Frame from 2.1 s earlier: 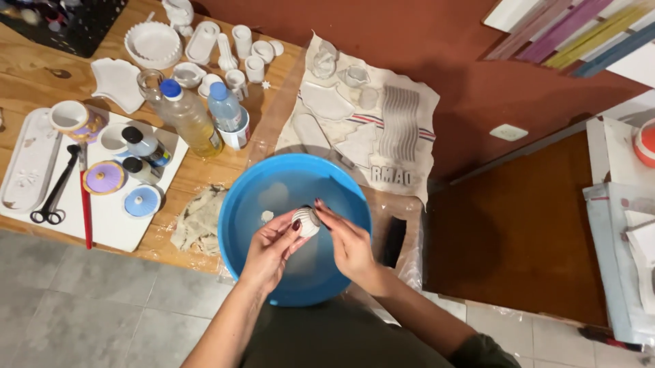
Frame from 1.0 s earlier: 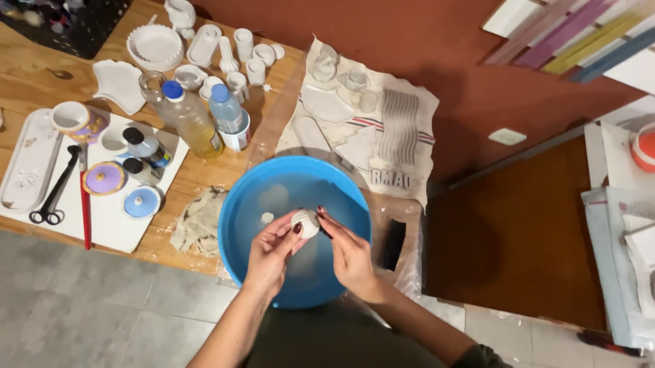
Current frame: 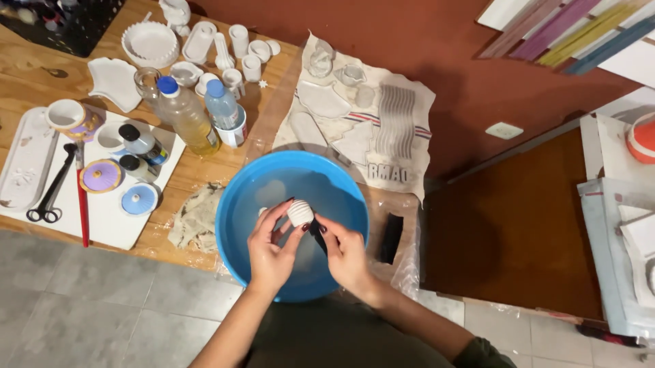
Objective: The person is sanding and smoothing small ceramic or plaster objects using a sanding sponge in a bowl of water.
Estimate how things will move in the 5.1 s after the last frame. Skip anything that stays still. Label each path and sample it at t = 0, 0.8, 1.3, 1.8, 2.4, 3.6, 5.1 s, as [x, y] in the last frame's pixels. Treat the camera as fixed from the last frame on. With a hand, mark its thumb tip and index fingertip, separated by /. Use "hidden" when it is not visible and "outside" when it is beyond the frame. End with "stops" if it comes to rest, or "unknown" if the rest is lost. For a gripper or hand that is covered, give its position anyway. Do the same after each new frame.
small round ribbed white plaster piece: [300, 214] [313, 213] [312, 213] [302, 213] [306, 220] [329, 222] [307, 215]
black sandpaper with yellow backing: [317, 233] [389, 218] [395, 224] [395, 224] [395, 224] [393, 204] [322, 209]
left hand: [304, 227]/[294, 201] [312, 220]/[317, 202] [310, 203]/[313, 206] [297, 205]/[311, 205] [301, 209]/[315, 209] [334, 233]/[330, 207] [304, 222]/[302, 206]
right hand: [323, 226]/[316, 213] [398, 215]/[396, 205] [360, 211]/[356, 203] [315, 218]/[304, 204] [319, 237]/[309, 213] [393, 210]/[399, 204] [325, 206]/[323, 198]

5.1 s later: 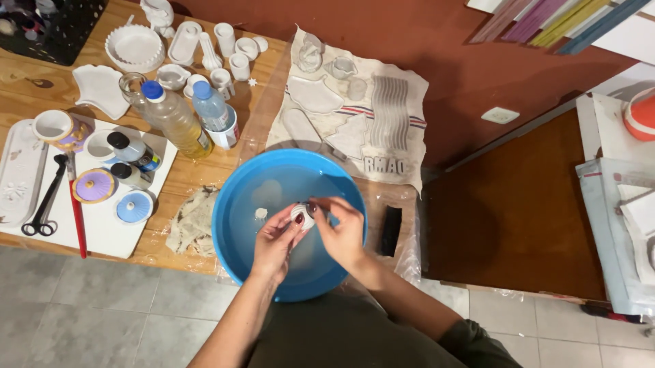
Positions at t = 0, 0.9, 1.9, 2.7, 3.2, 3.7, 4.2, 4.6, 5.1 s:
left hand: [299, 222]/[297, 207] [299, 226]/[299, 209] [303, 225]/[297, 207] [306, 224]/[295, 202] [307, 223]/[296, 201] [310, 226]/[299, 204] stops

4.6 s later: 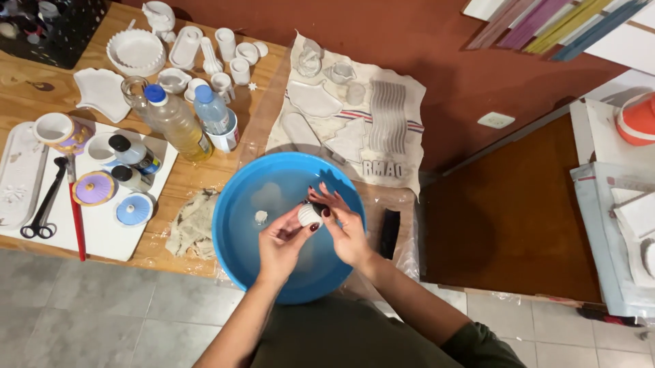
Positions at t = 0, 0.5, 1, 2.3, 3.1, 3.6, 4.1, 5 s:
small round ribbed white plaster piece: [309, 216] [311, 221] [311, 217] [305, 213] [306, 211] [304, 213] [322, 225] [301, 229]
black sandpaper with yellow backing: [319, 210] [322, 218] [320, 211] [322, 222] [319, 220] [354, 210] [391, 228] [371, 207]
left hand: [312, 228]/[304, 206] [311, 229]/[307, 210] [311, 229]/[307, 210] [310, 226]/[298, 203] [311, 224]/[297, 203] [309, 222]/[304, 201] [322, 230]/[329, 212] [299, 215]/[310, 224]
right hand: [323, 212]/[311, 199] [323, 219]/[308, 205] [325, 216]/[310, 203] [327, 216]/[318, 205] [322, 214]/[314, 207] [367, 205]/[361, 206] [393, 218]/[407, 207] [302, 222]/[299, 225]

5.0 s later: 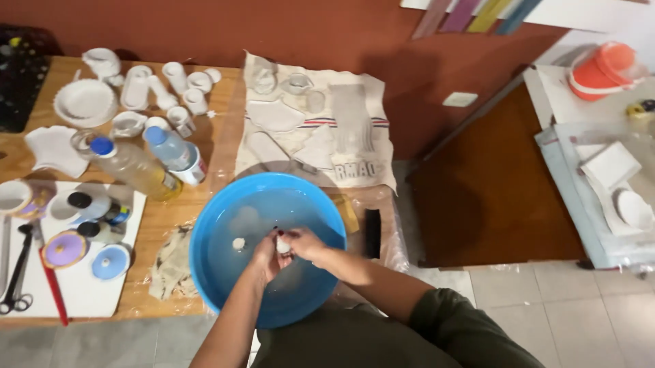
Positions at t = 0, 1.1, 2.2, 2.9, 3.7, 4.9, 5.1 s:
small round ribbed white plaster piece: [283, 243] [289, 247] [281, 135] stops
rectangular white plaster slab: [287, 262] [287, 262] [287, 262] [287, 262] [288, 237] [256, 239] [258, 238]
left hand: [278, 230]/[291, 237] [294, 250]/[288, 231] [227, 285]/[221, 276] [271, 284]/[261, 269] [250, 227]/[294, 219] [225, 228]/[259, 212] [220, 225]/[262, 210]
right hand: [281, 237]/[280, 240] [297, 238]/[291, 236] [281, 141]/[277, 124] [283, 210]/[283, 212] [313, 234]/[300, 228] [351, 214]/[351, 205] [341, 205]/[347, 197]

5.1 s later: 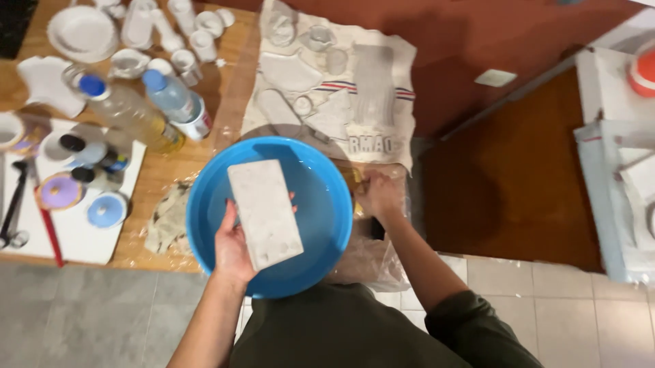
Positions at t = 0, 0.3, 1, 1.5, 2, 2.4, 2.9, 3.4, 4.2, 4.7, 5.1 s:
black sandpaper with yellow backing: [359, 192] [357, 193] [301, 215] [282, 230] [271, 212] [262, 207] [266, 210] [318, 189] [265, 214] [262, 215] [261, 221]
rectangular white plaster slab: [265, 214] [262, 215] [266, 212] [260, 214] [249, 200] [242, 201] [246, 196] [249, 191] [239, 199] stops
left hand: [226, 197]/[273, 185] [221, 199]/[270, 184] [229, 198]/[270, 187] [225, 200]/[269, 188] [224, 188]/[258, 177] [221, 190]/[238, 172] [221, 183]/[258, 173] [213, 182]/[246, 164] [210, 196]/[240, 176] stops
right hand: [356, 187]/[363, 179] [356, 187]/[358, 178] [312, 215]/[306, 180] [290, 262]/[283, 220] [301, 227]/[290, 211] [286, 231]/[276, 217] [292, 236]/[280, 220] [333, 198]/[329, 206] [296, 238]/[284, 223] stops

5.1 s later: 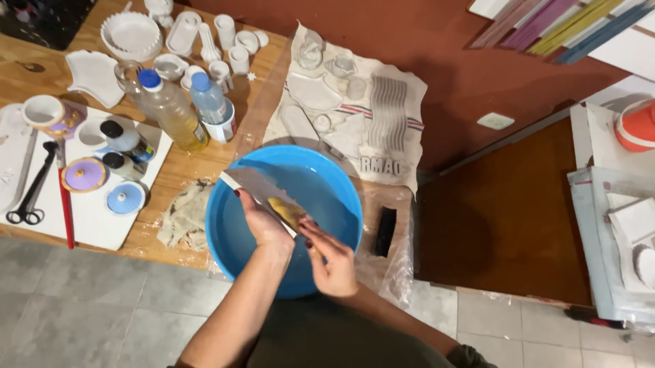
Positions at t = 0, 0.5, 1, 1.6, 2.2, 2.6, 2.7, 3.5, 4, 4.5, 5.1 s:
black sandpaper with yellow backing: [290, 214] [282, 210] [320, 145] [280, 201] [335, 180] [304, 201] [305, 208] [317, 213] [314, 214] [304, 225] [313, 196]
rectangular white plaster slab: [263, 200] [272, 193] [293, 210] [295, 215] [284, 210] [294, 211] [294, 214] [282, 213] [285, 220] stops
left hand: [237, 192]/[261, 174] [251, 191]/[277, 186] [270, 188]/[304, 186] [280, 193]/[296, 195] [270, 182]/[300, 187] [276, 185]/[301, 182] [275, 186]/[301, 182] [262, 185]/[296, 184] [274, 197]/[288, 190] [282, 206]/[292, 197] [282, 206]/[292, 200]
right hand: [314, 240]/[307, 225] [305, 243]/[296, 225] [336, 179]/[326, 165] [300, 216]/[281, 198] [346, 180]/[350, 174] [299, 205]/[303, 189] [306, 214]/[296, 192] [338, 216]/[310, 206] [333, 218]/[316, 209] [326, 224]/[311, 211] [325, 221]/[314, 206]

